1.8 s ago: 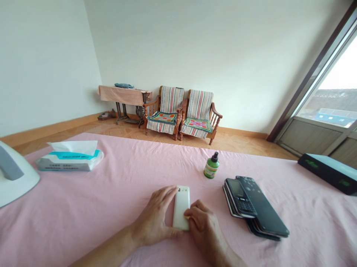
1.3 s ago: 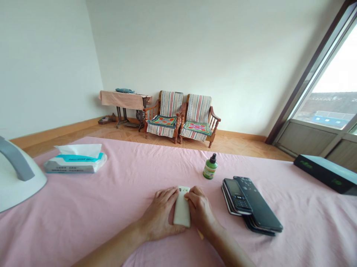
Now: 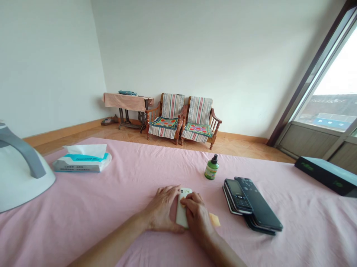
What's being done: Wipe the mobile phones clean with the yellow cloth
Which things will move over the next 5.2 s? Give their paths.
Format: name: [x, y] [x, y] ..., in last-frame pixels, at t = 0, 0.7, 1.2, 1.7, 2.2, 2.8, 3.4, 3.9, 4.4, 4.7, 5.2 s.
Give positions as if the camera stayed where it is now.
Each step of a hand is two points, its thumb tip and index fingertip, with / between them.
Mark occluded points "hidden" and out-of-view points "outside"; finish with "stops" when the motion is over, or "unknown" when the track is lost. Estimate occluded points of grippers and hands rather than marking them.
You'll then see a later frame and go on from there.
yellow cloth: [214, 220] [212, 216] [210, 213] [211, 215] [211, 216] [209, 210] [198, 208] [199, 207] [195, 208] [192, 211] [190, 207]
right hand: [190, 208]/[179, 207] [188, 200]/[178, 199] [188, 200]/[177, 196] [189, 200]/[178, 197] [190, 199]/[181, 193] [186, 206]/[175, 203] [194, 200]/[189, 201] [193, 200]/[188, 201] [193, 210]/[187, 212] [193, 213]/[184, 215] [190, 210]/[182, 212]

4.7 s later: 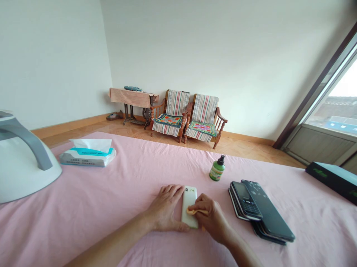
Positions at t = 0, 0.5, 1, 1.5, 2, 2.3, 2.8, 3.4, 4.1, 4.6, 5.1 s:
yellow cloth: [197, 212] [195, 209] [195, 217] [193, 210] [191, 215] [191, 220] [190, 219] [189, 217] [212, 219] [189, 221] [203, 206]
right hand: [197, 215]/[188, 216] [194, 211]/[186, 213] [193, 216]/[184, 218] [193, 212]/[183, 212] [193, 218]/[181, 219] [193, 223]/[181, 224] [192, 220]/[181, 221] [191, 216]/[181, 218] [186, 206]/[178, 208] [194, 226]/[188, 233] [198, 201]/[194, 204]

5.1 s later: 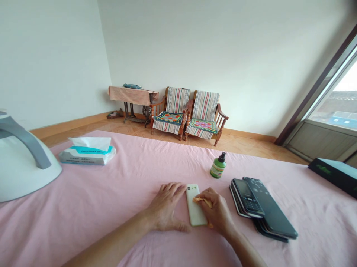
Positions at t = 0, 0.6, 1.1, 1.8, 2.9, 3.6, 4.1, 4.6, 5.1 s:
white keypad phone: [196, 205] [196, 205] [191, 205] [190, 205] [189, 203] [192, 194] [195, 198] [189, 193] [164, 174]
yellow cloth: [204, 203] [207, 210] [204, 211] [201, 214] [205, 210] [206, 208] [206, 197] [202, 202] [200, 201]
left hand: [190, 232]/[189, 189] [193, 234]/[191, 193] [193, 235]/[191, 198] [193, 235]/[192, 201] [189, 234]/[191, 200] [181, 210]/[188, 208] [182, 212]/[190, 211] [182, 194]/[179, 201] [158, 172]/[158, 180]
right hand: [199, 199]/[194, 202] [205, 207]/[202, 211] [199, 200]/[197, 206] [197, 215]/[191, 218] [197, 197]/[196, 202] [200, 191]/[199, 196] [203, 193]/[199, 192] [197, 198]/[193, 199] [197, 199]/[192, 202]

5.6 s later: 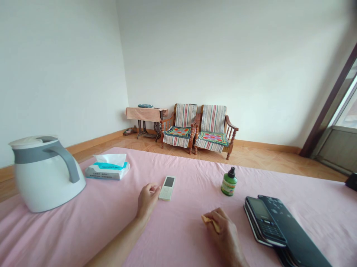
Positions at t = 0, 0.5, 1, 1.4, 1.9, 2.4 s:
white keypad phone: [167, 188] [168, 188] [166, 194] [172, 195] stops
yellow cloth: [211, 222] [211, 223] [211, 221] [229, 263] outside outside
left hand: [159, 186]/[157, 183] [170, 197]/[165, 181] [165, 200]/[161, 182] [173, 197]/[173, 180] [231, 237]/[233, 211] [282, 249]/[267, 193]
right hand: [207, 218]/[203, 223] [208, 219]/[203, 224] [208, 216]/[204, 221] [230, 261]/[220, 260] outside outside

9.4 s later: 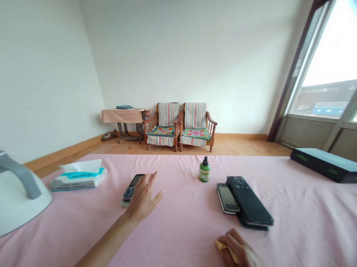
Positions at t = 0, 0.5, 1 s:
left hand: [159, 188]/[156, 170] [234, 223]/[227, 189] [225, 213]/[228, 193]

